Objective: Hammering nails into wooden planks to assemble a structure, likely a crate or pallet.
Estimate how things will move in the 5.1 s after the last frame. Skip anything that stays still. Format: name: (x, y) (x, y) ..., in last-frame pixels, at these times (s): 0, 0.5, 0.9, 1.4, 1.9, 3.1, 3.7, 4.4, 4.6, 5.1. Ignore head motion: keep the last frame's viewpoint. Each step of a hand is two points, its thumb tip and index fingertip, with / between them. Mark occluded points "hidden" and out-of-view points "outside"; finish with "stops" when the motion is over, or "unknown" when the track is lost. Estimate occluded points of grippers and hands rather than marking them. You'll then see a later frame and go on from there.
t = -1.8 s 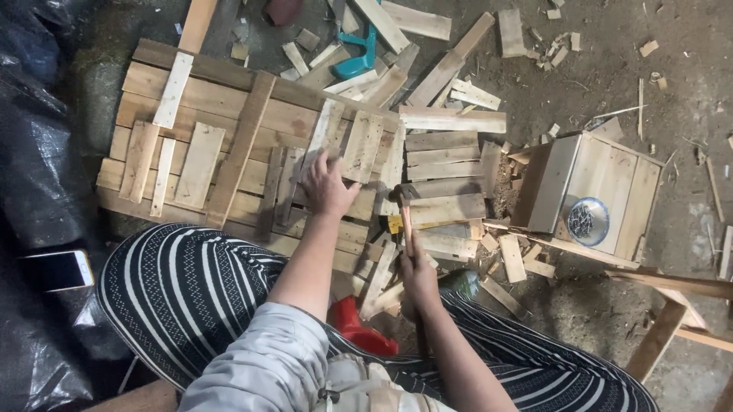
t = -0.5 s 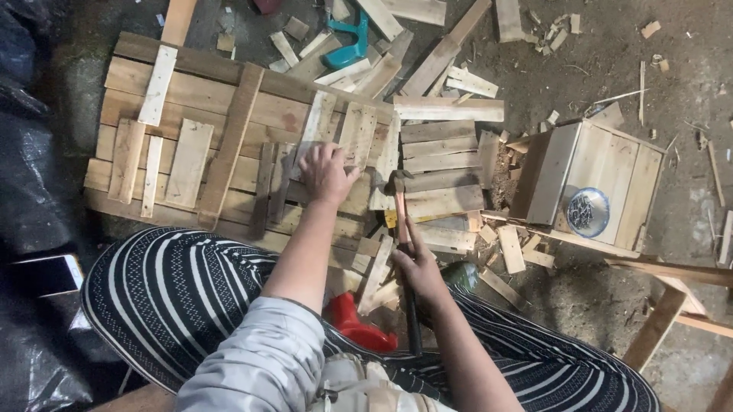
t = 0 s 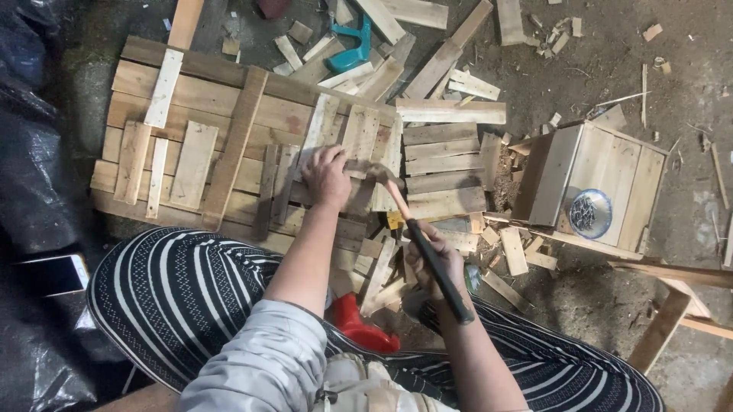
claw hammer with black grip: (412, 227) (431, 180) (394, 144) (325, 112) (309, 116) (382, 88) (454, 164) (431, 231) (430, 248) (421, 283)
left hand: (345, 172)/(346, 155) (346, 173)/(346, 156) (352, 175)/(346, 151) (356, 177)/(346, 150) (356, 179)/(345, 153) (356, 177)/(346, 149) (375, 177)/(345, 145) (377, 177)/(351, 147) (375, 175)/(349, 148) (382, 171)/(361, 138)
right hand: (428, 250)/(416, 226) (424, 183)/(437, 170) (370, 156)/(376, 147) (320, 137)/(325, 120) (312, 141)/(312, 124) (365, 79)/(367, 75) (445, 156)/(446, 155) (419, 240)/(422, 225) (423, 268)/(419, 246) (401, 285)/(408, 265)

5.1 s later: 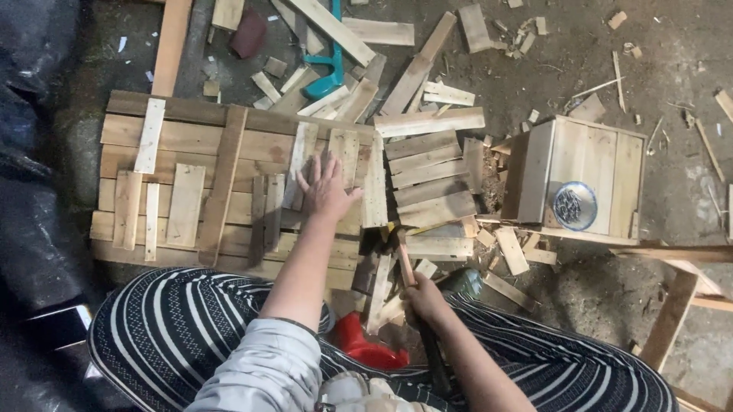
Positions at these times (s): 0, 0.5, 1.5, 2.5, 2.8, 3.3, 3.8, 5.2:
claw hammer with black grip: (416, 295) (396, 209) (385, 199) (416, 149) (385, 116) (326, 112) (303, 117) (349, 80)
right hand: (396, 299)/(402, 278) (391, 217)/(398, 198) (382, 206)/(370, 182) (390, 150)/(381, 143) (364, 122)/(365, 103) (315, 138)/(327, 123) (303, 133)/(308, 119) (332, 93)/(344, 79)

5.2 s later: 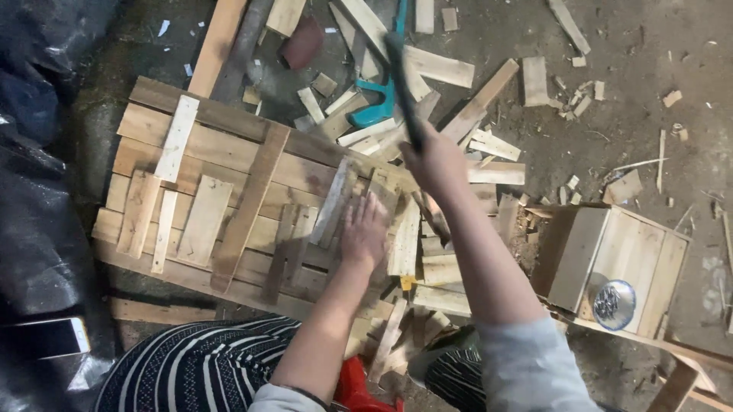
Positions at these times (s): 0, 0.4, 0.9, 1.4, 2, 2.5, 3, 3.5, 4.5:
claw hammer with black grip: (417, 140) (491, 247) (470, 304) (433, 253) (437, 249) (436, 252) (422, 258) (431, 251) (440, 269)
right hand: (395, 151)/(410, 136) (487, 254)/(495, 244) (457, 295)/(458, 286) (425, 268)/(434, 237) (429, 258)/(438, 231) (426, 267)/(432, 237) (411, 271)/(418, 239) (423, 266)/(439, 233) (429, 284)/(446, 253)

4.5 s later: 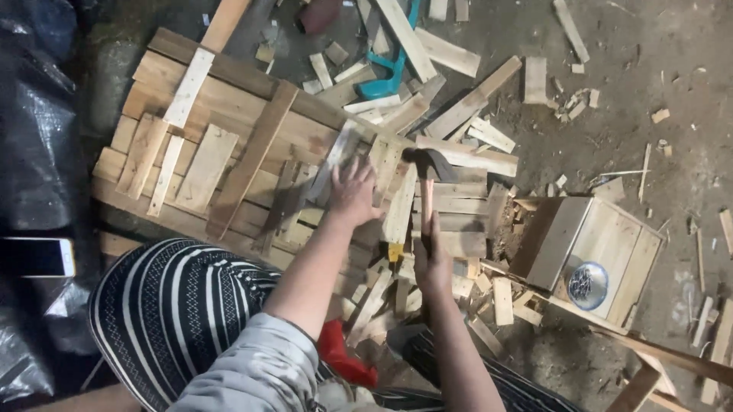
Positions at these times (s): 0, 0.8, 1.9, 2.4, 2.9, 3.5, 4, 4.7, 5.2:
claw hammer with black grip: (427, 229) (407, 256) (425, 265) (418, 243) (417, 215) (407, 219) (449, 259) (440, 265) (439, 264)
wooden plank panel with cross battens: (250, 168) (250, 168) (250, 168) (250, 168) (250, 168) (250, 168) (250, 168) (253, 153) (217, 54)
left hand: (388, 210)/(375, 170) (358, 211)/(357, 191) (365, 201)/(359, 179) (375, 212)/(369, 177) (374, 208)/(370, 175) (383, 210)/(370, 176) (393, 251)/(390, 199) (380, 222)/(385, 166) (246, 129)/(211, 117)
right hand: (415, 243)/(435, 213) (403, 272)/(416, 243) (415, 277)/(437, 246) (409, 250)/(421, 219) (406, 214)/(413, 185) (399, 221)/(407, 193) (437, 266)/(461, 252) (429, 267)/(449, 250) (423, 274)/(442, 255)

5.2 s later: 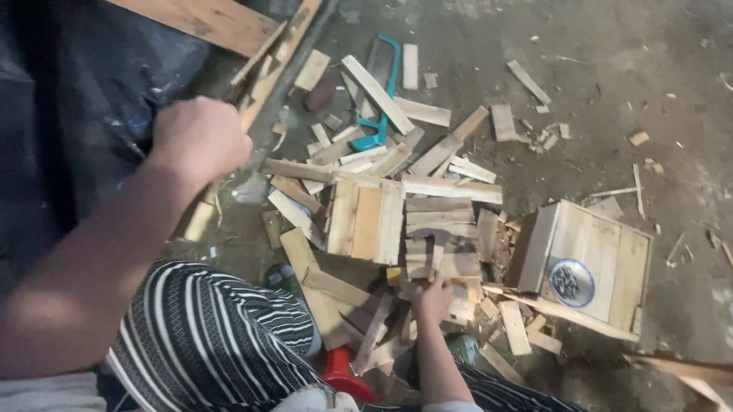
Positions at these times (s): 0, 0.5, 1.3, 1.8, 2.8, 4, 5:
claw hammer with black grip: (433, 280) (432, 282) (417, 260) (386, 269) (396, 278) (391, 263) (452, 269)
wooden plank panel with cross battens: (238, 120) (236, 156) (274, 207) stops
left hand: (243, 143)/(223, 140) (279, 162)/(272, 179) (365, 236)/(365, 238) (345, 220)/(351, 209) (353, 219)/(352, 214) (355, 218)/(346, 215) (357, 222)/(346, 192)
right hand: (419, 290)/(436, 272) (420, 296)/(446, 274) (408, 266)/(406, 261) (376, 277)/(383, 272) (384, 282)/(391, 276) (382, 264)/(390, 260) (440, 273)/(453, 271)

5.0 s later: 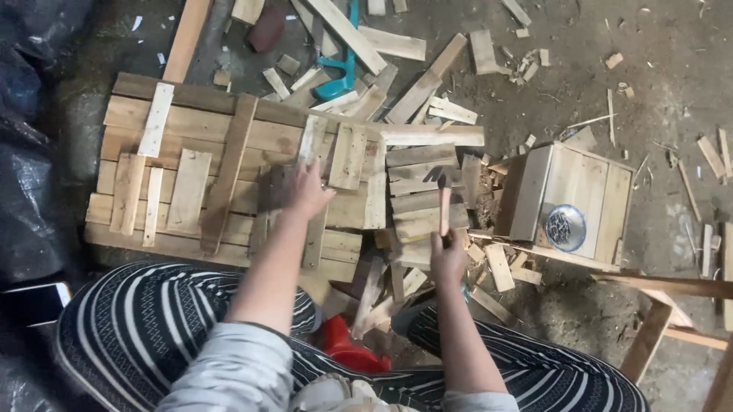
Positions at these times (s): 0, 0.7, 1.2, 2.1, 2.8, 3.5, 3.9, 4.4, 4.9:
claw hammer with black grip: (444, 232) (450, 238) (449, 241) (452, 233) (452, 233) (452, 233) (448, 247) (467, 237) (380, 235)
wooden plank panel with cross battens: (234, 181) (233, 177) (227, 178) (196, 30) (251, 165) (288, 178) stops
left hand: (336, 193)/(319, 158) (217, 233)/(214, 215) (245, 260)/(235, 230) outside (299, 65)/(286, 72) (262, 114)/(249, 94) (170, 233)/(137, 231) (140, 172)/(141, 147) (332, 249)/(334, 226)
right hand: (431, 235)/(443, 231) (440, 250)/(450, 244) (437, 254)/(450, 246) (440, 206)/(459, 195) (442, 208)/(412, 215) (441, 195)/(397, 224) (448, 241)/(468, 240) (454, 251)/(456, 240) (371, 247)/(374, 237)

